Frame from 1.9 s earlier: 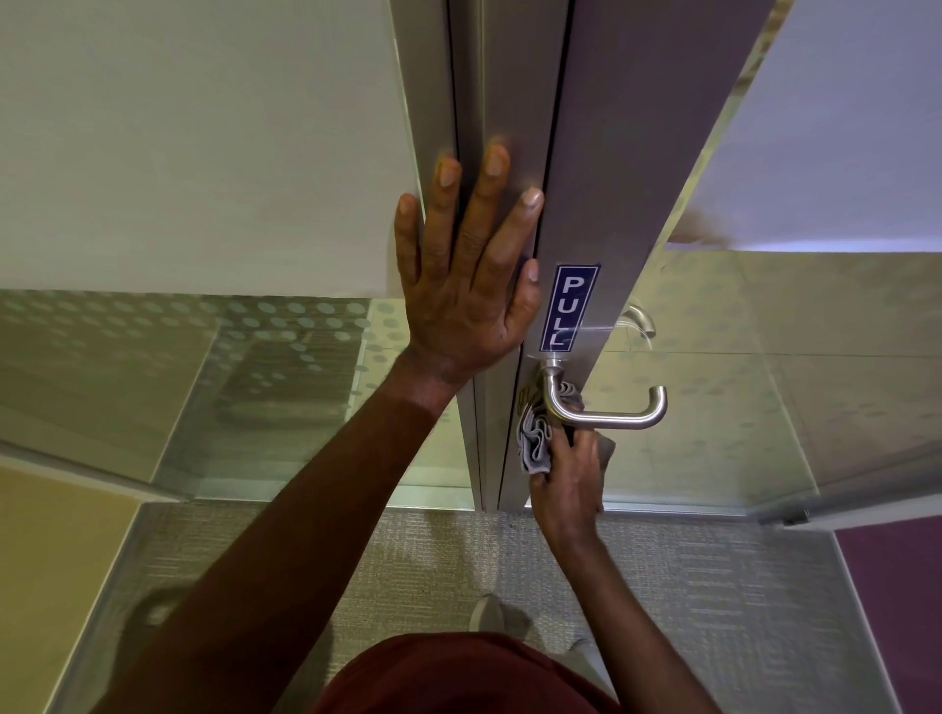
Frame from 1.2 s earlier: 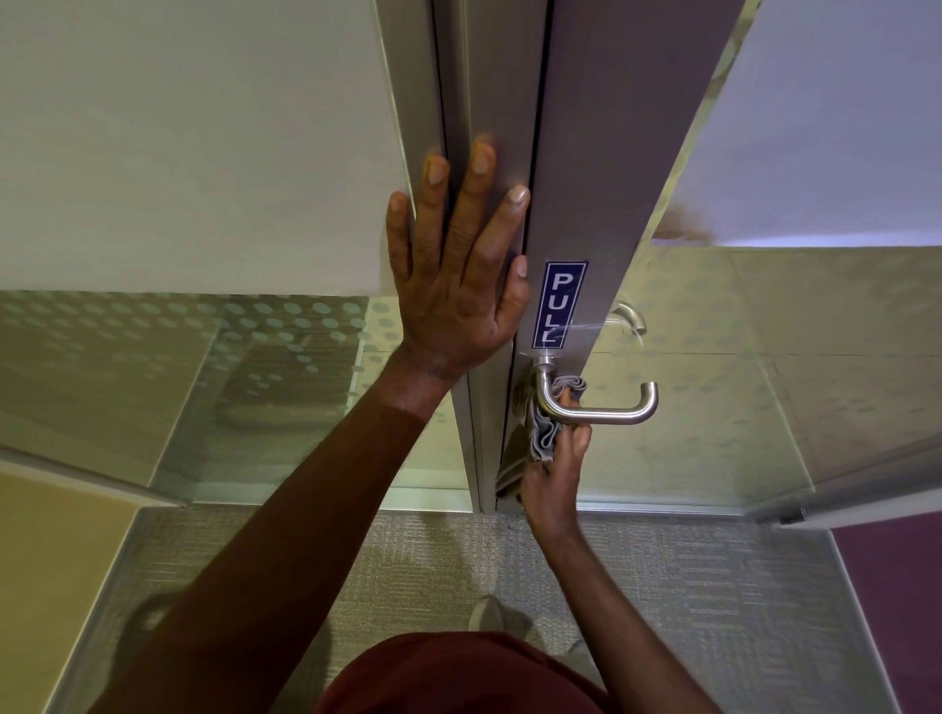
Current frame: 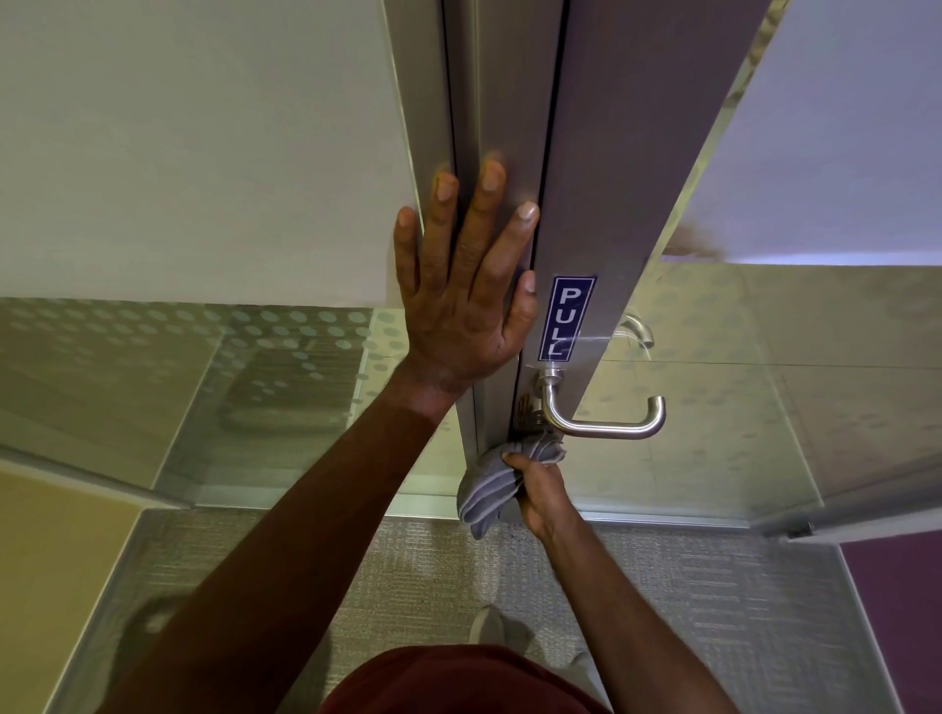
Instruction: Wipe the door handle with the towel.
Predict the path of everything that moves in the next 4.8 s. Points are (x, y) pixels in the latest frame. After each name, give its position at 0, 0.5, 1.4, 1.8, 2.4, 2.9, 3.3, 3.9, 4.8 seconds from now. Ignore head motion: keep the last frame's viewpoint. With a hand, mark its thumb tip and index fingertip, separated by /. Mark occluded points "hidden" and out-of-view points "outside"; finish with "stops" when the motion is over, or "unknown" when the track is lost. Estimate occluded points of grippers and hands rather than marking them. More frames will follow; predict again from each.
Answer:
gray towel: (496, 478) (508, 479) (521, 399) (502, 417) (500, 459) (498, 463) (495, 472) (516, 393) (512, 436)
right hand: (506, 464)/(509, 453) (509, 476)/(504, 450) (501, 433)/(529, 378) (486, 429)/(530, 383) (500, 497)/(508, 440) (518, 458)/(516, 444) (513, 459)/(502, 454) (489, 432)/(538, 366) (513, 483)/(525, 413)

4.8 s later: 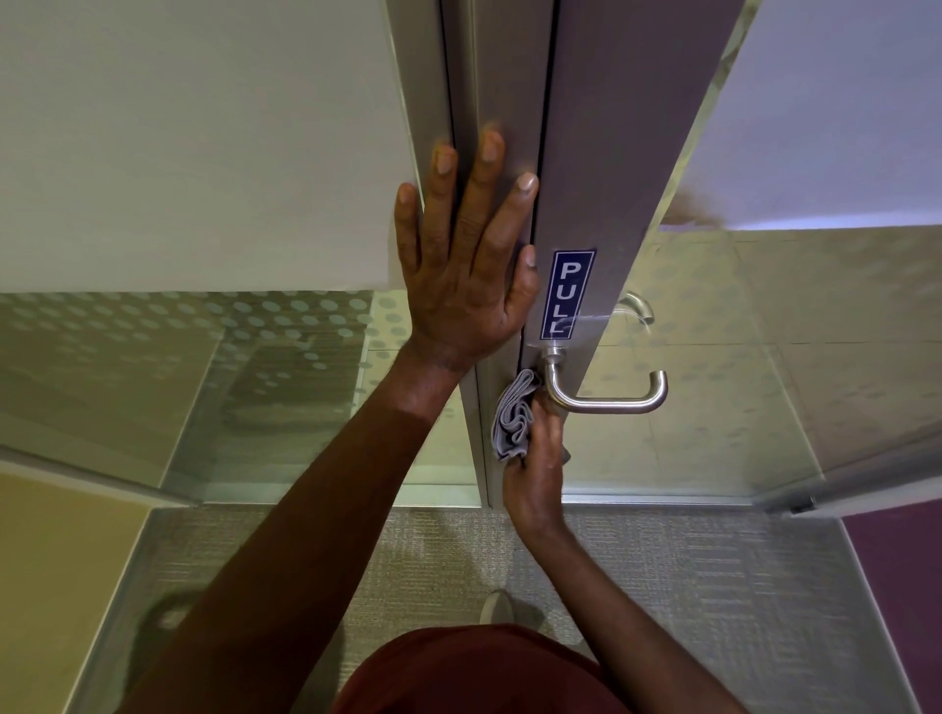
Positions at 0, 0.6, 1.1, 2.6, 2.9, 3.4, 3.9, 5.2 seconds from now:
gray towel: (517, 417) (534, 419) (528, 420) (599, 454) (561, 374) (548, 366) (579, 363) (552, 413)
right hand: (518, 462)/(528, 393) (534, 462)/(535, 404) (533, 443)/(546, 393) (611, 444)/(606, 409) (579, 360)/(560, 344) (555, 355)/(550, 327) (599, 357)/(576, 340) (530, 436)/(572, 396)

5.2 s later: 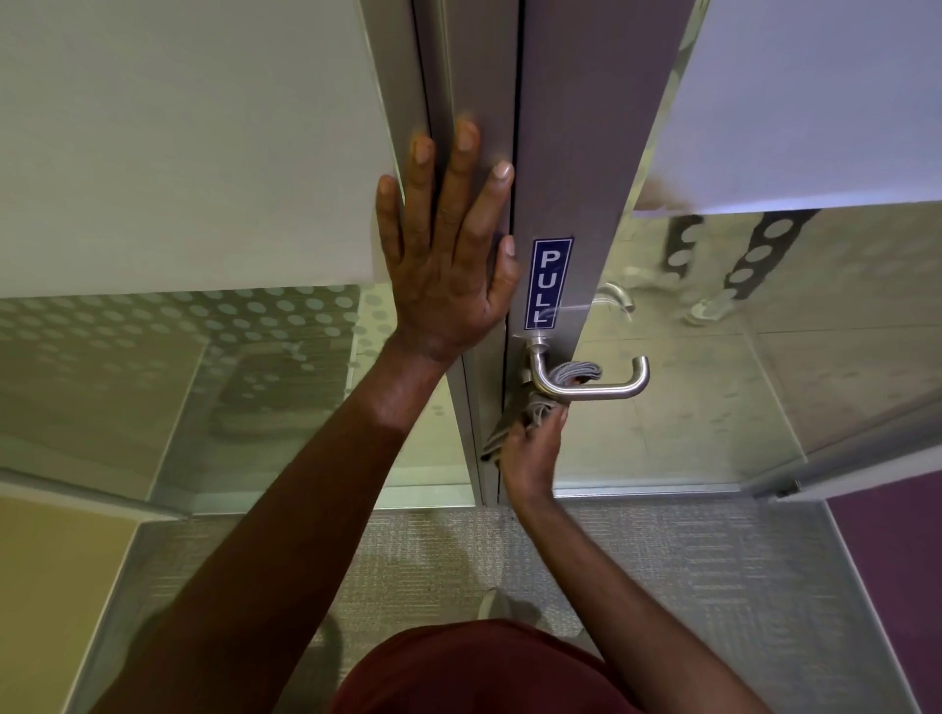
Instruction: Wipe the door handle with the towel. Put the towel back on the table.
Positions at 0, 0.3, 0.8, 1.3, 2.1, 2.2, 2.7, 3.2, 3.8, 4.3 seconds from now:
gray towel: (540, 403) (520, 415) (511, 434) (519, 428) (681, 542) (700, 554) (723, 573) (727, 607) outside outside
left hand: (499, 220)/(483, 154) (499, 220)/(481, 154) (500, 219)/(484, 154) (501, 215)/(479, 148) (615, 426)/(574, 369) (648, 473)/(596, 427) (710, 571)/(679, 535) (686, 606)/(673, 568) (685, 683)/outside outside
right hand: (519, 427)/(558, 386) (527, 419)/(534, 398) (523, 435)/(507, 421) (535, 432)/(520, 421) (708, 534)/(664, 502) (732, 543)/(682, 507) (760, 532)/(742, 508) (763, 610)/(762, 547) (892, 681)/(817, 599) outside

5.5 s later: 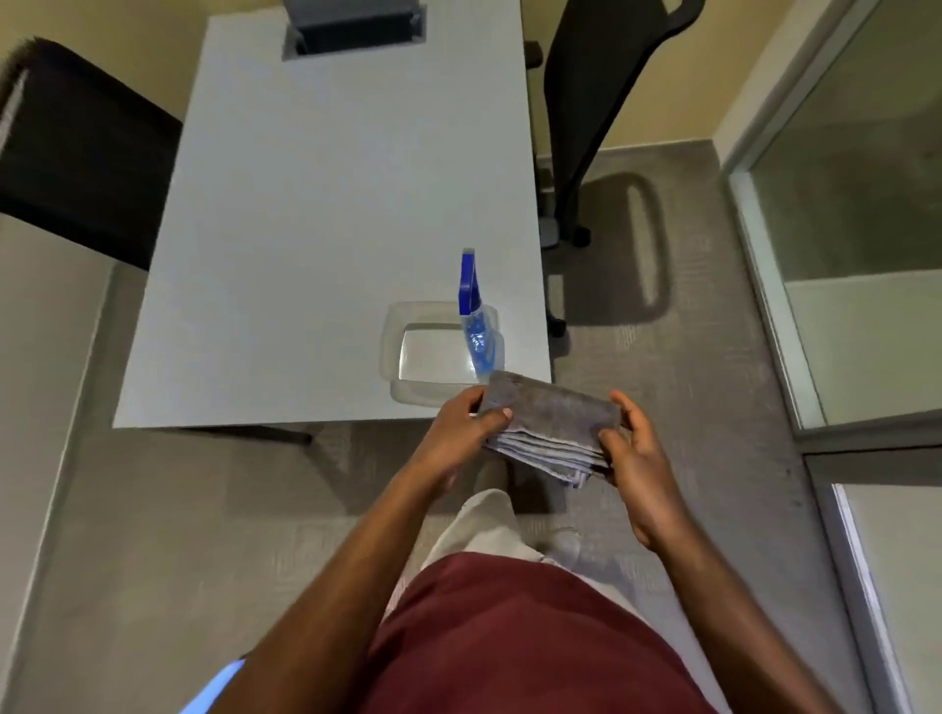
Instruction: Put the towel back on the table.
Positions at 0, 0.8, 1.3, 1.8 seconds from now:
gray towel: (548, 424) (414, 326) (421, 339) (427, 342)
left hand: (503, 399)/(503, 388) (399, 303)/(392, 292) (408, 318)/(410, 321) (408, 364)/(417, 350)
right hand: (592, 426)/(597, 389) (429, 371)/(435, 339) (424, 374)/(436, 356) (403, 381)/(419, 380)

